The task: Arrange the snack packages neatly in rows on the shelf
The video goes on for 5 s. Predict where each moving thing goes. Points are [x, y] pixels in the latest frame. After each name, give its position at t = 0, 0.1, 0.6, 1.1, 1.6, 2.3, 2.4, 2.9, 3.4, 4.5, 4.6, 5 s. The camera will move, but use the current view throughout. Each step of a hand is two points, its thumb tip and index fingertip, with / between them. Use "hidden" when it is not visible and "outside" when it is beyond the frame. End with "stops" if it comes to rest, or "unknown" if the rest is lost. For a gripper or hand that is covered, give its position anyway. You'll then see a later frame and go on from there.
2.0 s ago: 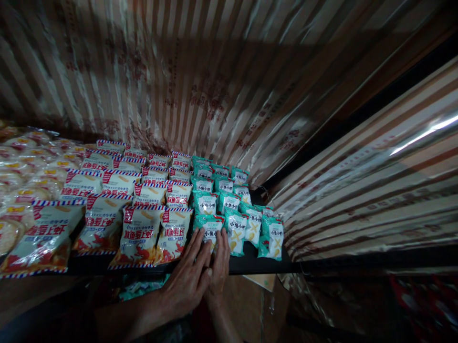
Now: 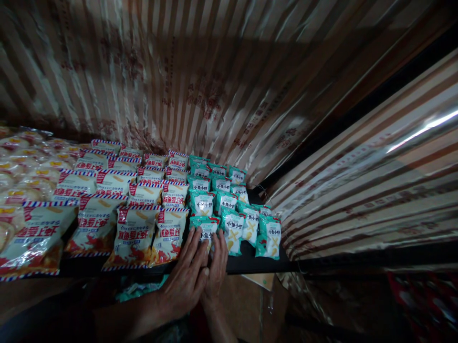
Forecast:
left hand: [206, 269]/[210, 242] [205, 268]/[208, 242] [207, 273]/[212, 246] [205, 268]/[212, 243] [207, 274]/[216, 248] [200, 267]/[215, 250] [200, 266]/[214, 249] [197, 261]/[213, 247] stops
right hand: [209, 258]/[215, 236] [208, 254]/[214, 235] [209, 255]/[216, 237] [208, 255]/[213, 237] [208, 256]/[213, 238] [217, 256]/[219, 240] [216, 256]/[219, 239] [214, 254]/[215, 236] [215, 248]/[217, 231] [210, 223]/[209, 210] [210, 223]/[210, 209] [219, 227]/[219, 211]

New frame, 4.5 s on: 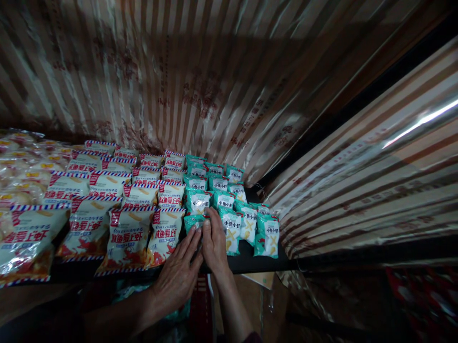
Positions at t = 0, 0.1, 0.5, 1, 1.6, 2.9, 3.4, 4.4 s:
left hand: [190, 263]/[208, 241] [190, 262]/[209, 242] [192, 263]/[209, 244] [192, 266]/[215, 252] [191, 267]/[216, 257] [199, 273]/[215, 256] [195, 273]/[215, 257] [195, 266]/[216, 257]
right hand: [207, 222]/[206, 209] [207, 222]/[207, 208] [216, 226]/[216, 210] [234, 232]/[238, 220] [231, 234]/[232, 221] [201, 219]/[201, 206] [214, 219]/[211, 206] [239, 229]/[244, 217]

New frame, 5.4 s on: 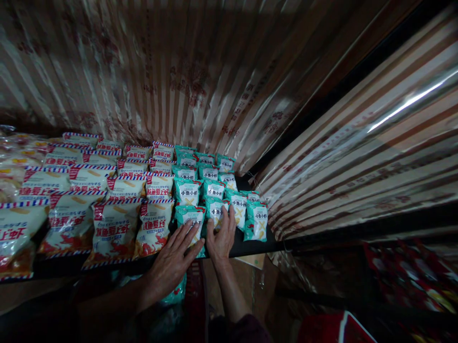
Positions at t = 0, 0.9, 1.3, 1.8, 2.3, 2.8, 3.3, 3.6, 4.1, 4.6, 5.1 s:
left hand: [187, 253]/[205, 241] [187, 255]/[206, 239] [190, 256]/[206, 239] [188, 256]/[207, 239] [187, 256]/[206, 239] [188, 256]/[207, 238] [189, 256]/[207, 238] [190, 257]/[207, 238] [194, 258]/[208, 238] [197, 260]/[207, 238] [194, 257]/[206, 238]
right hand: [213, 220]/[223, 207] [213, 219]/[221, 207] [213, 219]/[221, 208] [226, 201]/[226, 190] [216, 185]/[214, 181] [221, 169]/[217, 167] [218, 165]/[215, 173] [217, 165]/[213, 172] [218, 163]/[215, 169] [202, 152]/[200, 159] [201, 151]/[199, 160]

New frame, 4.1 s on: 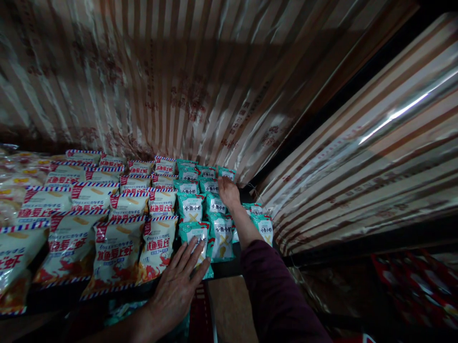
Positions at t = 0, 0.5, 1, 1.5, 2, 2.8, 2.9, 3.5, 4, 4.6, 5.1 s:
right hand: [219, 177]/[216, 182] [204, 166]/[201, 172] [202, 165]/[200, 173] [202, 165]/[200, 173] [178, 168]/[176, 172] [173, 172]/[169, 173] [172, 172]/[169, 174] [197, 168]/[194, 166] [198, 171]/[194, 169] [221, 175]/[218, 173] [221, 184]/[221, 179]

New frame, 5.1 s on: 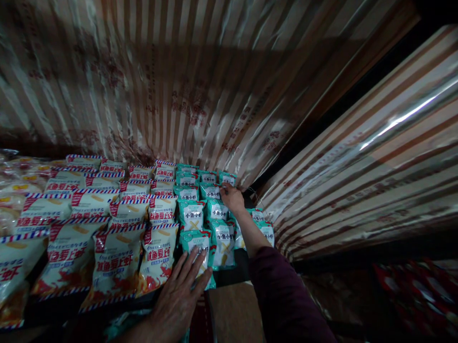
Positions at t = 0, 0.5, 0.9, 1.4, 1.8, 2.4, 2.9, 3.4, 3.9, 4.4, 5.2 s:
left hand: [196, 288]/[214, 268] [196, 292]/[216, 273] [201, 296]/[216, 275] [191, 290]/[214, 273] [189, 291]/[215, 275] [190, 293]/[214, 276] [191, 286]/[209, 275] [193, 285]/[208, 267] [190, 283]/[209, 267] [187, 281]/[204, 263] [189, 281]/[199, 260]
right hand: [222, 189]/[221, 184] [221, 184]/[219, 179] [211, 180]/[209, 184] [227, 186]/[222, 185] [244, 234]/[243, 222] [223, 232]/[224, 220] [221, 243]/[236, 228] [214, 246]/[227, 230] [213, 245]/[225, 229] [208, 254]/[209, 233] [204, 241]/[205, 221]

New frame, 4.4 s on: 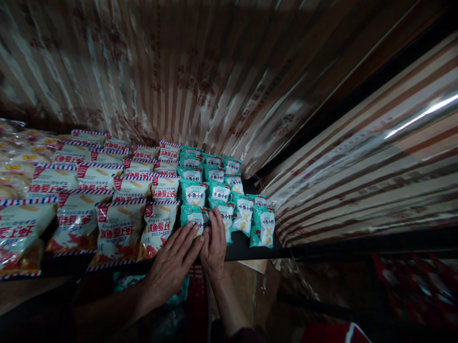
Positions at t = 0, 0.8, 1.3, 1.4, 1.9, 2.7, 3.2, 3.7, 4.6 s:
right hand: [208, 231]/[211, 212] [205, 219]/[208, 201] [202, 223]/[204, 202] [202, 224]/[204, 203] [225, 230]/[226, 211] [217, 232]/[235, 218] [215, 229]/[232, 215] [220, 219]/[237, 206] [219, 212]/[236, 198]

